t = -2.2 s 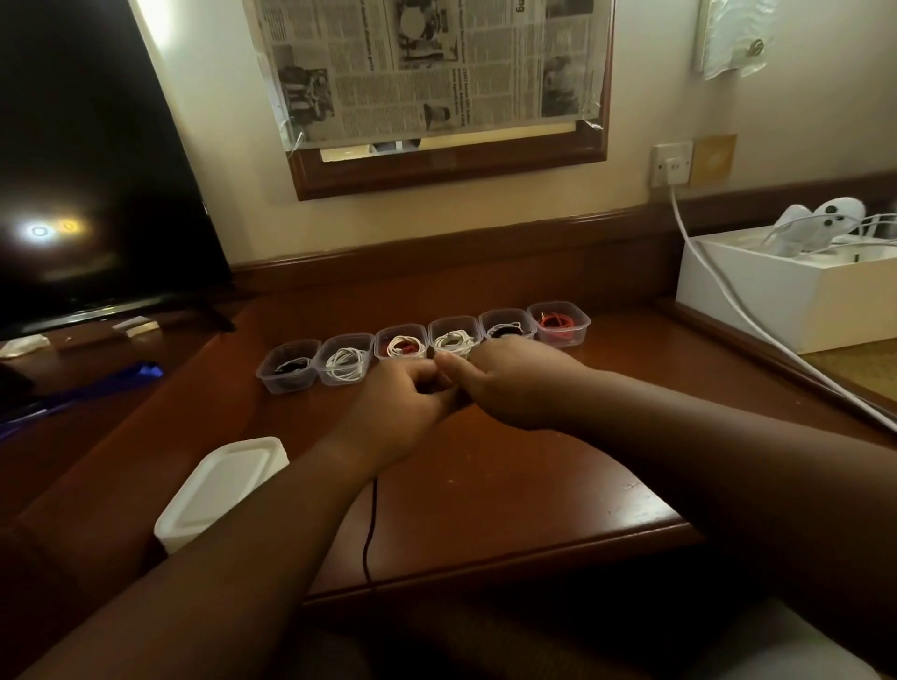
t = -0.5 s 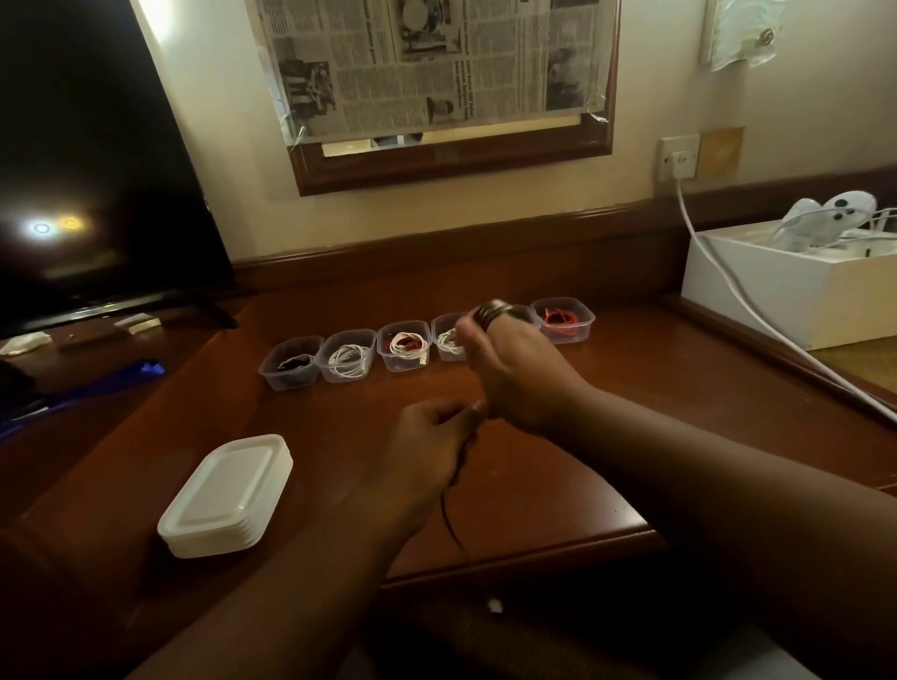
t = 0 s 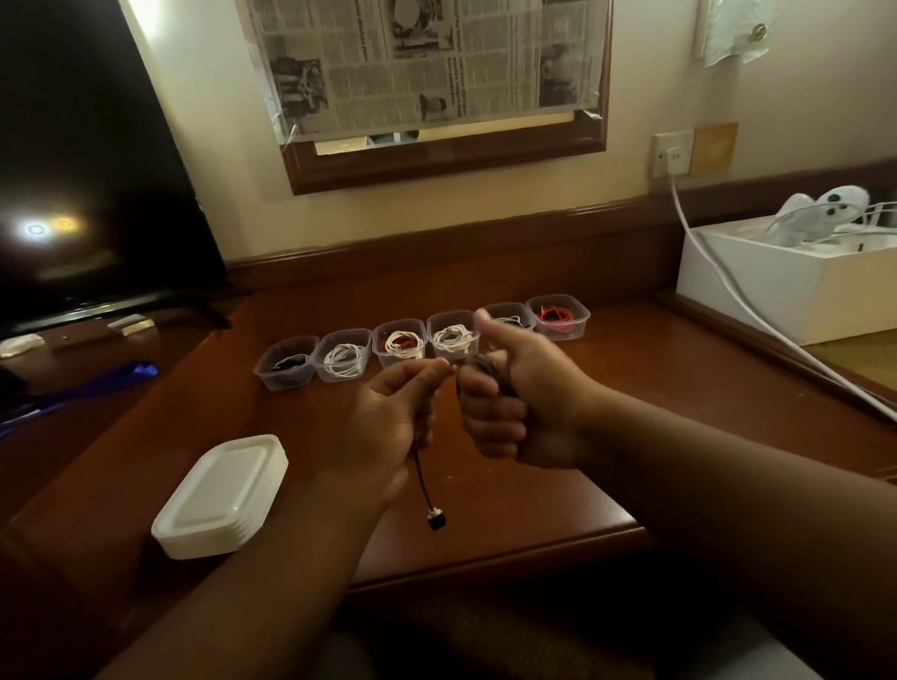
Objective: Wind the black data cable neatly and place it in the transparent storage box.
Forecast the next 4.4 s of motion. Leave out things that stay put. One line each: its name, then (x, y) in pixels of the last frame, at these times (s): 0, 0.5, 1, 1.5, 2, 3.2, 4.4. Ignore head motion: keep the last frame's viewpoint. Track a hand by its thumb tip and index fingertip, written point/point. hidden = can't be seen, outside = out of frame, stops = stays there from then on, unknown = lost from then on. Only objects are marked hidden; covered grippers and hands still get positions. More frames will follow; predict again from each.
black data cable: (474, 372) (490, 352) (493, 373) (480, 347) (486, 342) (493, 352) (480, 348)
left hand: (447, 370)/(455, 372) (461, 362)/(489, 365) (467, 360)/(466, 340) (457, 327)/(469, 317) (461, 328)/(469, 319) (472, 362)/(478, 335) (472, 355)/(475, 345)
right hand: (474, 312)/(489, 388) (501, 298)/(536, 354) (495, 317)/(497, 364) (494, 307)/(479, 332) (502, 317)/(492, 338) (501, 329)/(504, 343) (492, 342)/(482, 354)

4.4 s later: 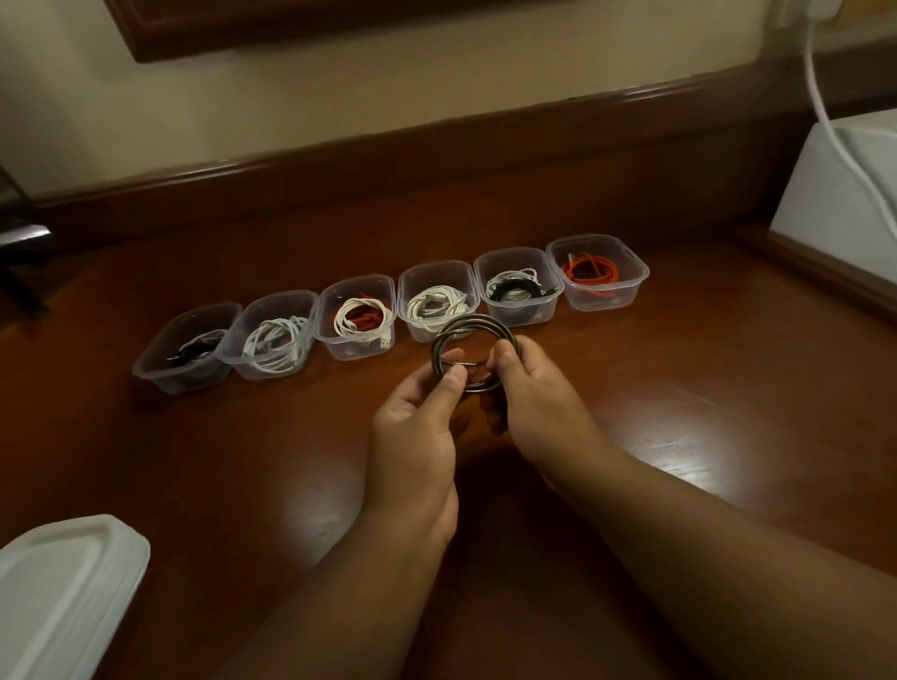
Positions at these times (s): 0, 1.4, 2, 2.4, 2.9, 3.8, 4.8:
black data cable: (474, 353) (471, 336) (466, 356) (459, 357) (448, 366) (472, 397) (717, 219)
left hand: (459, 370)/(466, 351) (442, 350)/(430, 361) (458, 367)/(436, 352) (449, 373)/(430, 350) (426, 360)/(426, 329) (439, 373)/(450, 380) (608, 322)/(600, 300)
right hand: (497, 340)/(477, 365) (492, 346)/(476, 357) (486, 358)/(462, 376) (482, 362)/(469, 366) (486, 354)/(462, 380) (494, 366)/(494, 365) (654, 223)/(653, 213)

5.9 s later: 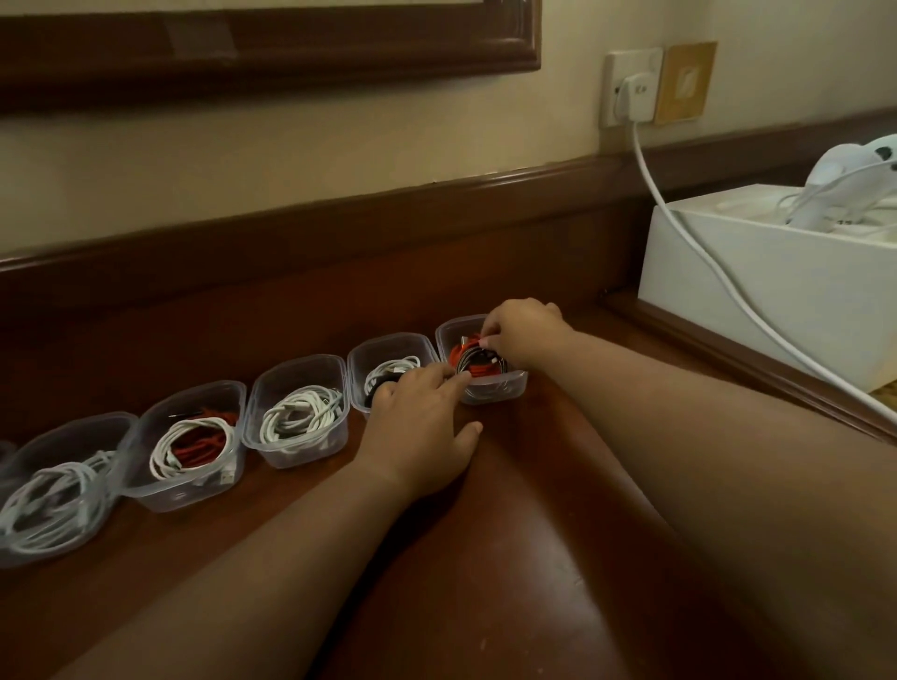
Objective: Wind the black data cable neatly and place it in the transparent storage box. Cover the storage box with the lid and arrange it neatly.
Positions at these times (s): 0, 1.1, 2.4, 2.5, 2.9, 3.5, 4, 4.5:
black data cable: (481, 362) outside outside outside outside outside outside hidden
clear box with red cable: (482, 359) (483, 358) outside outside outside outside outside outside
left hand: (483, 414)/(469, 357) (483, 417)/(468, 358) outside outside outside outside outside outside
right hand: (479, 336)/(483, 338) (523, 324)/(513, 313) outside outside outside outside outside outside

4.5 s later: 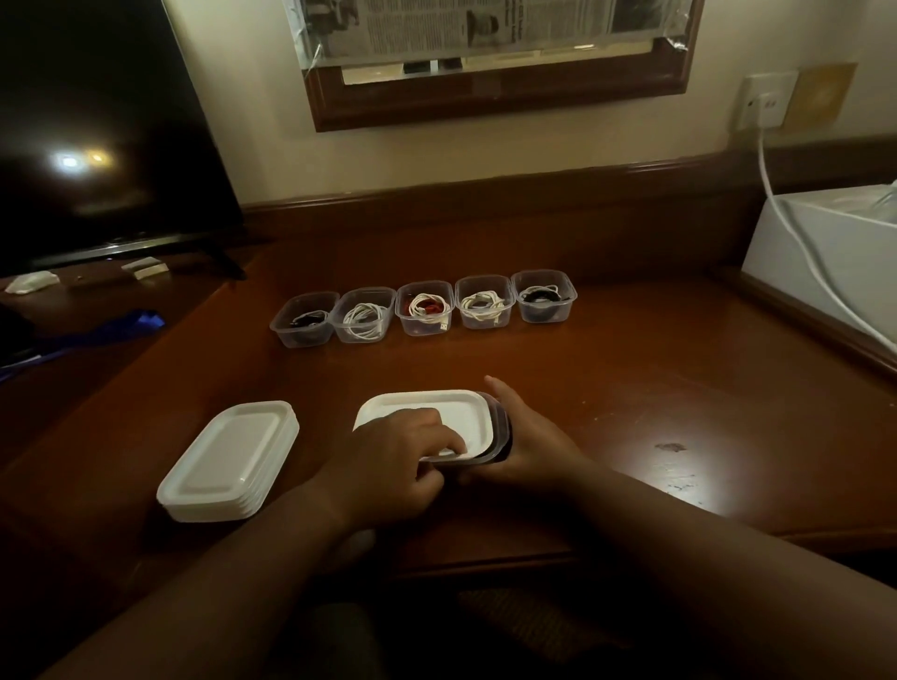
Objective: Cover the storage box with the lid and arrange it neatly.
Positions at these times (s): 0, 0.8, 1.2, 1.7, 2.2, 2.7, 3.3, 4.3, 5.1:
clear box with red cable: (442, 442) (443, 437) (440, 437) (449, 441) (467, 427) (527, 394) (581, 367) stops
clear box with black and white cables: (304, 320) (304, 320) (304, 320) (304, 320) (304, 320) (304, 320) (305, 327) (386, 395) (415, 426)
white plastic lid: (423, 426) (441, 421) (441, 422) (450, 423) (468, 410) (527, 378) (581, 355) stops
left hand: (440, 466)/(464, 445) (479, 445)/(455, 380) (444, 418)/(456, 381) (440, 416)/(453, 378) (421, 380)/(436, 381) (451, 402)/(453, 379) (324, 343)/(317, 322) (432, 373)/(437, 356) (397, 398)/(381, 368)
right hand: (456, 472)/(485, 371) (460, 465)/(482, 377) (485, 417)/(483, 382) (485, 417)/(484, 377) (465, 427)/(459, 390) (495, 422)/(483, 380) (408, 401)/(402, 373) (434, 430)/(457, 359) (442, 450)/(456, 375)

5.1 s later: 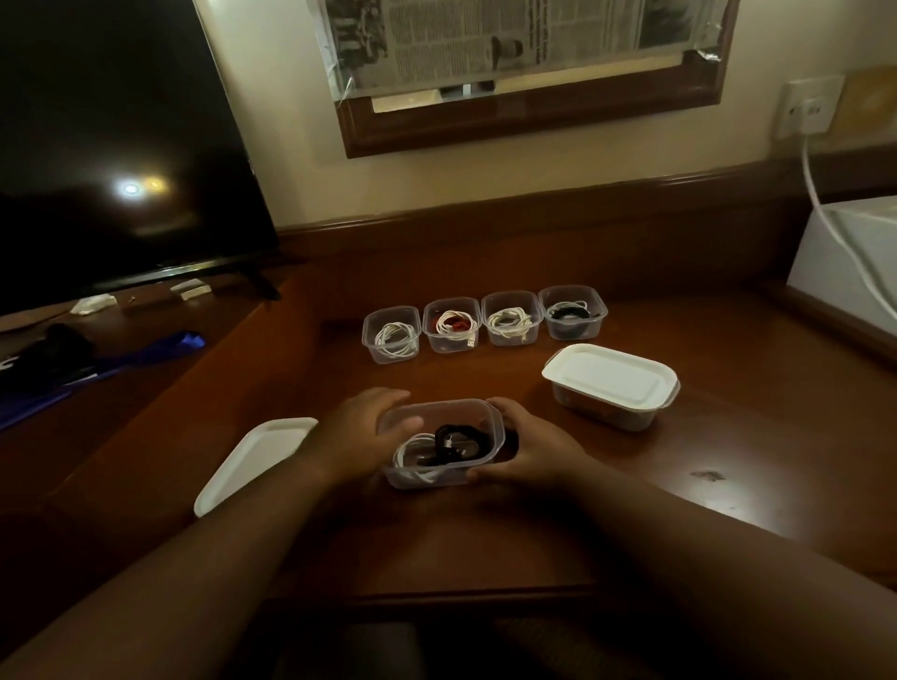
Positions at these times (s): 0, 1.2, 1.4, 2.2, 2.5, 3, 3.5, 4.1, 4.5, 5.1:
clear box with black and white cables: (442, 443) (447, 445) (448, 441) (443, 444) (443, 442) (443, 445) (437, 446) (334, 367) (334, 342) (335, 340)
clear box with white cables: (392, 334) (392, 334) (392, 334) (392, 334) (392, 334) (392, 334) (392, 334) (392, 334) (392, 328) (407, 367)
white plastic lid: (254, 464) (429, 420) (442, 425) (444, 427) (443, 427) (443, 428) (437, 431) (334, 356) (334, 332) (335, 331)
left hand: (421, 419)/(406, 388) (439, 435)/(473, 392) (466, 458)/(497, 414) (478, 446)/(459, 391) (480, 451)/(461, 393) (464, 434)/(459, 398) (432, 486)/(462, 429) (366, 383)/(346, 355) (343, 358)/(342, 327) (343, 415)/(339, 410)
right hand: (465, 473)/(481, 396) (470, 472)/(482, 400) (470, 470)/(481, 400) (487, 421)/(484, 390) (485, 427)/(481, 390) (484, 424)/(479, 388) (470, 388)/(486, 373) (408, 364)/(410, 342) (393, 373)/(387, 336) (418, 416)/(406, 378)

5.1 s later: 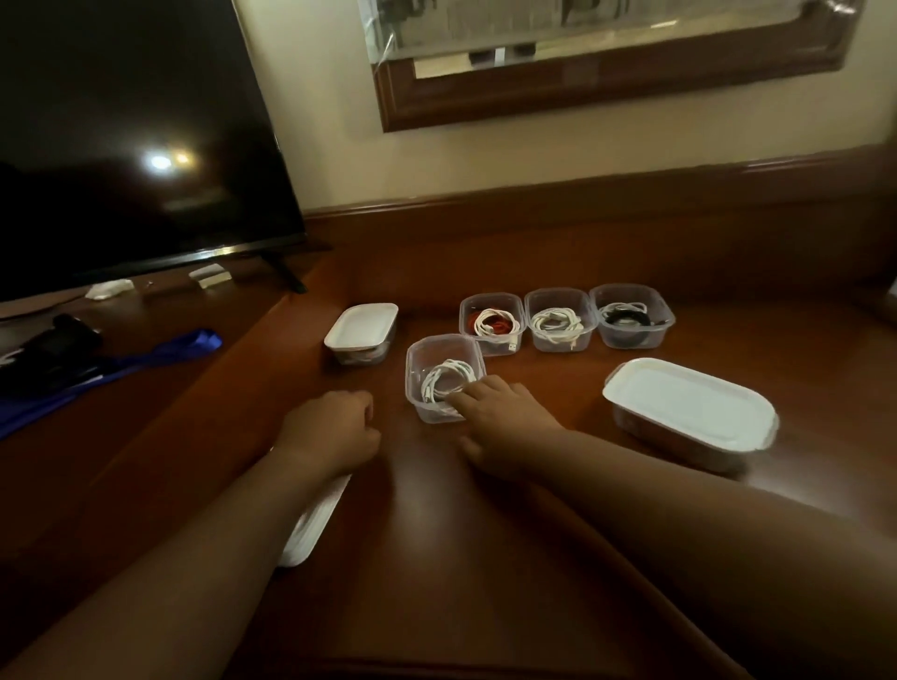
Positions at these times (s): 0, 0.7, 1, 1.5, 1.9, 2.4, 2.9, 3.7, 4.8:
clear box with white cables: (446, 377) (533, 465) (530, 472) (541, 476) (538, 475) (537, 477) (527, 474) (445, 414) (425, 329)
white plastic lid: (301, 505) (292, 499) (320, 507) (525, 469) (546, 469) (548, 471) (536, 464) (447, 402) (426, 315)
left hand: (372, 429)/(368, 422) (353, 462)/(375, 427) (369, 447)/(399, 401) (551, 499)/(594, 457) (583, 489)/(545, 403) (589, 510)/(553, 414) (575, 503)/(539, 415) (452, 458)/(477, 397) (434, 350)/(427, 302)
right hand: (458, 437)/(445, 390) (545, 522)/(585, 469) (548, 528)/(583, 415) (547, 528)/(582, 407) (549, 523)/(573, 414) (548, 521)/(582, 414) (545, 519)/(569, 408) (512, 424)/(510, 380) (482, 393)/(480, 337)

